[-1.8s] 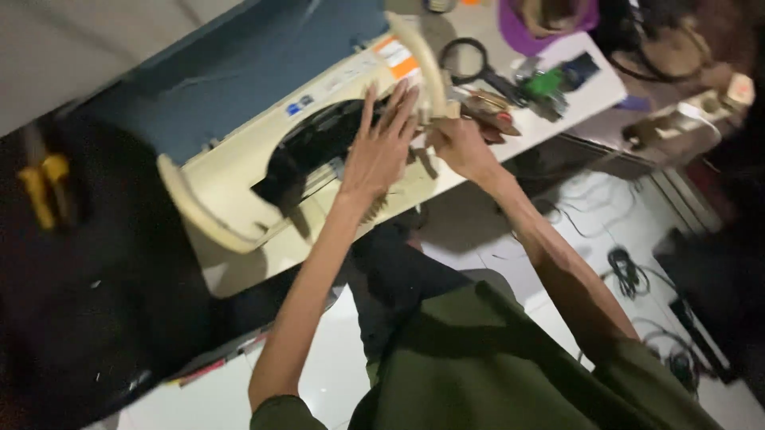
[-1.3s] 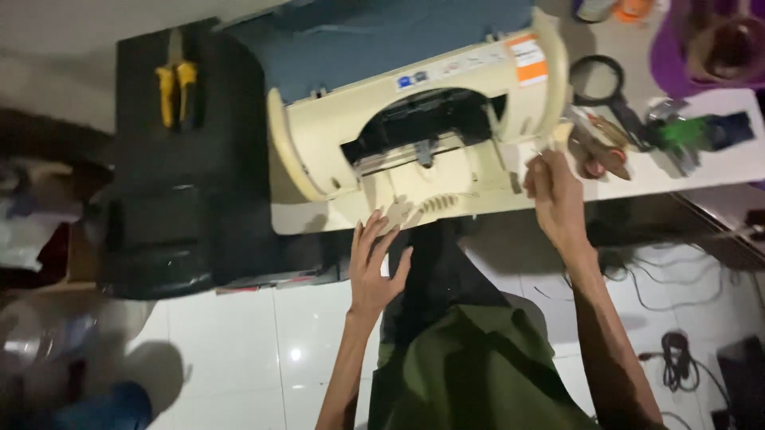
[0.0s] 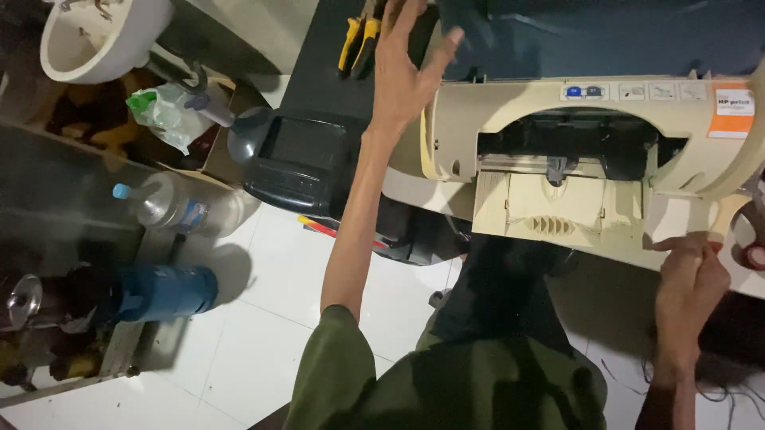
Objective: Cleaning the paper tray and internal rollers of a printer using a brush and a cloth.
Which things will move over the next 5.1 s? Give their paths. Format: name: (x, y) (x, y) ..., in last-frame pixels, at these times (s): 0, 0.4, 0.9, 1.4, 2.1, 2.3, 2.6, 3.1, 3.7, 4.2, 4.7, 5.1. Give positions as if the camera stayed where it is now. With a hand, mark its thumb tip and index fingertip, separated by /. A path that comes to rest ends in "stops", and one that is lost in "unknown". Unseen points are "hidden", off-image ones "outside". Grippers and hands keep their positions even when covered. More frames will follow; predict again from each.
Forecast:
cream and blue-grey HP printer: (592, 125) (585, 129) (591, 134) (582, 132) (594, 135) (594, 140) (582, 141) (576, 126) (575, 124) (572, 121) (579, 127) (579, 127)
left hand: (454, 41)/outside (420, 86)/(426, 62) (439, 178)/(438, 141) (456, 188)/(443, 156) (462, 201)/(414, 175) (465, 185)/(424, 156) (450, 144)/(417, 139) (483, 42)/(443, 56) (551, 5)/(507, 10) (564, 4)/(541, 7) (526, 87)/(523, 59) (490, 260)/(444, 232)
right hand: (690, 254)/(661, 252) (690, 249)/(656, 254) (684, 252)/(655, 252) (707, 252)/(661, 254) outside outside outside outside/(741, 186) (658, 246)/(692, 228) (581, 259)/(623, 252) (690, 249)/(632, 239) (698, 17)/(682, 26)

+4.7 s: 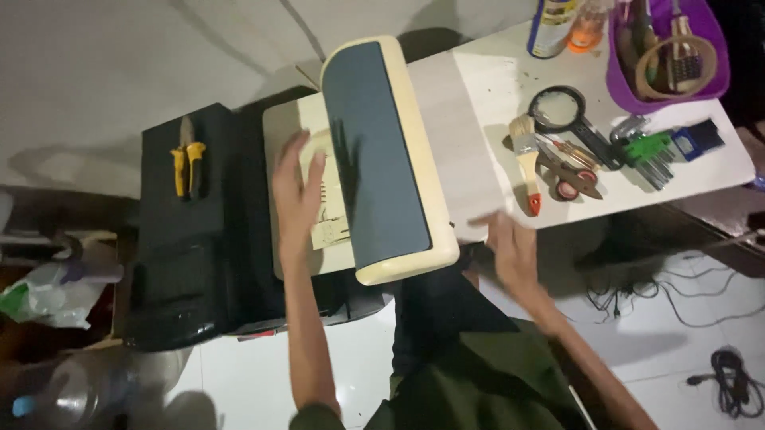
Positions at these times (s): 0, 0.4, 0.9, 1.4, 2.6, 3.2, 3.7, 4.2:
cream and blue-grey HP printer: (380, 161) (380, 161) (372, 167) (383, 165) (379, 135) (380, 130) (366, 136) (366, 136)
left hand: (318, 154)/(312, 132) (376, 297)/(332, 290) (425, 275)/(344, 288) (405, 273)/(336, 285) (294, 214)/(275, 195) (261, 178)/(258, 154) (343, 236)/(341, 221) (413, 343)/(454, 341)
right hand: (503, 214)/(472, 223) (419, 56)/(420, 62) (378, 45)/(410, 59) (405, 45)/(432, 69) (459, 51)/(475, 54) (489, 91)/(490, 81) (434, 170)/(438, 181) (437, 174)/(447, 184)

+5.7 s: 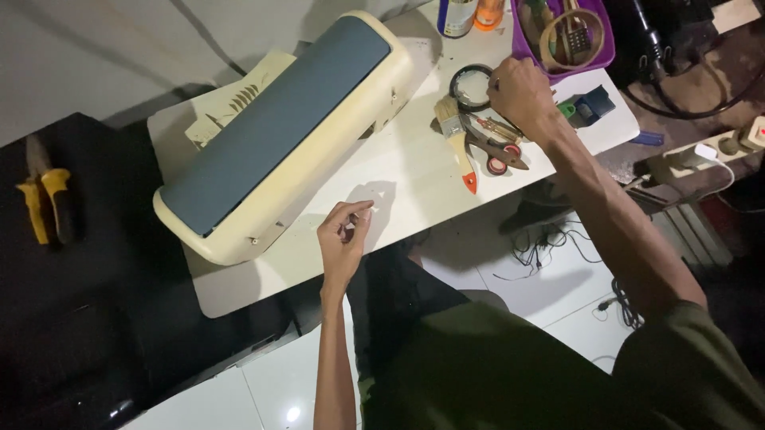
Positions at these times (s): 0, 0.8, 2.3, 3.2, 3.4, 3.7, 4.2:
right hand: (497, 89)/(490, 86) (472, 87)/(473, 83) (484, 84)/(480, 84) (376, 198)/(375, 189) (401, 191)/(381, 182) (399, 190)/(383, 189) (387, 189)/(388, 185)

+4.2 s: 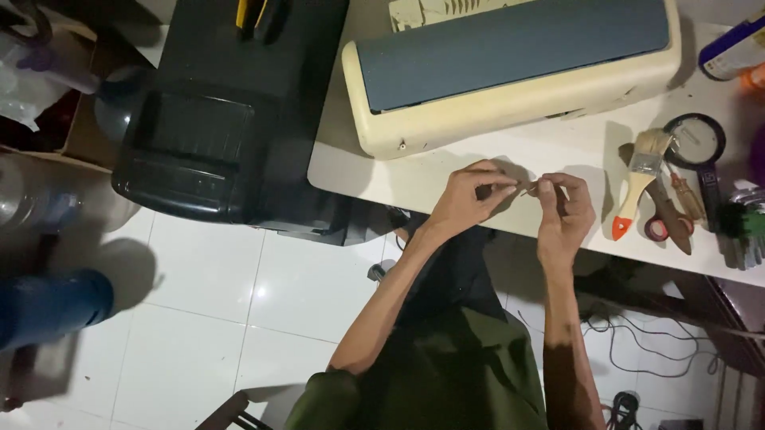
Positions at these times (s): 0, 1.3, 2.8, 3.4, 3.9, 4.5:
small dark-handled screwdriver: (493, 191) (494, 191) (530, 184) (633, 99) stops
left hand: (512, 188)/(519, 184) (514, 189)/(520, 184) (549, 185)/(557, 185) (636, 104)/(630, 107) (633, 94)/(624, 96) (630, 92)/(622, 102)
right hand: (547, 180)/(548, 177) (553, 182)/(553, 181) (577, 180)/(581, 175) (688, 99)/(684, 90) (685, 90)/(683, 96) (671, 91)/(670, 97)

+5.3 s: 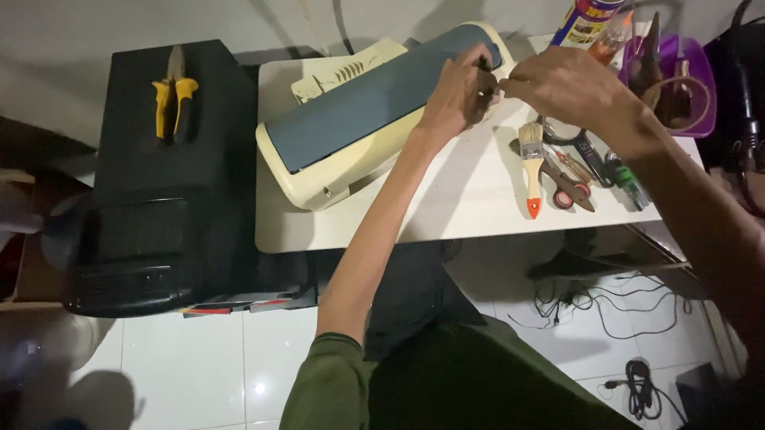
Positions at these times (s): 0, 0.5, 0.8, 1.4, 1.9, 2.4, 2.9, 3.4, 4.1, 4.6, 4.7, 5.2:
right hand: (530, 88)/(507, 83) (509, 78)/(531, 92) (512, 81)/(512, 95) (530, 85)/(504, 80) (509, 83)/(518, 81) (512, 96)/(504, 61) (554, 98)/(506, 89) (503, 86)/(505, 76) (492, 79)/(511, 99) (511, 91)/(513, 101) (520, 88)/(511, 94) (502, 75)/(522, 89)

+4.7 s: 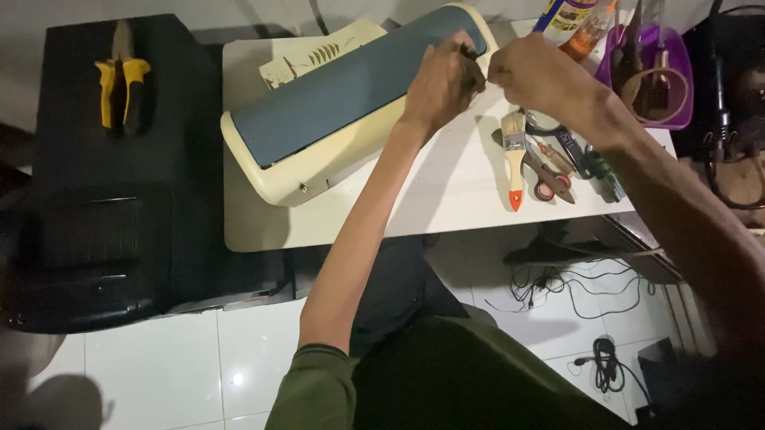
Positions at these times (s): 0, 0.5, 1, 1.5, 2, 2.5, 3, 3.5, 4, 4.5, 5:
small dark-handled screwdriver: (478, 81) (480, 83) (480, 84) (479, 87) (488, 86) (487, 85) (487, 86) (489, 86) (492, 78) (538, 108) (536, 109)
left hand: (470, 85)/(479, 92) (479, 81)/(474, 90) (477, 89)/(479, 94) (477, 91)/(470, 94) (487, 87)/(476, 88) (487, 88)/(475, 91) (484, 86)/(474, 86) (487, 89)/(477, 90) (494, 78)/(477, 78) (556, 115)/(542, 115) (559, 105)/(553, 110)
right hand: (507, 76)/(497, 82) (490, 62)/(510, 78) (477, 102)/(493, 76) (518, 76)/(496, 84) (550, 106)/(537, 101) (553, 108)/(534, 103) (553, 105)/(540, 99) (565, 110)/(553, 99) (584, 152)/(581, 142) stops

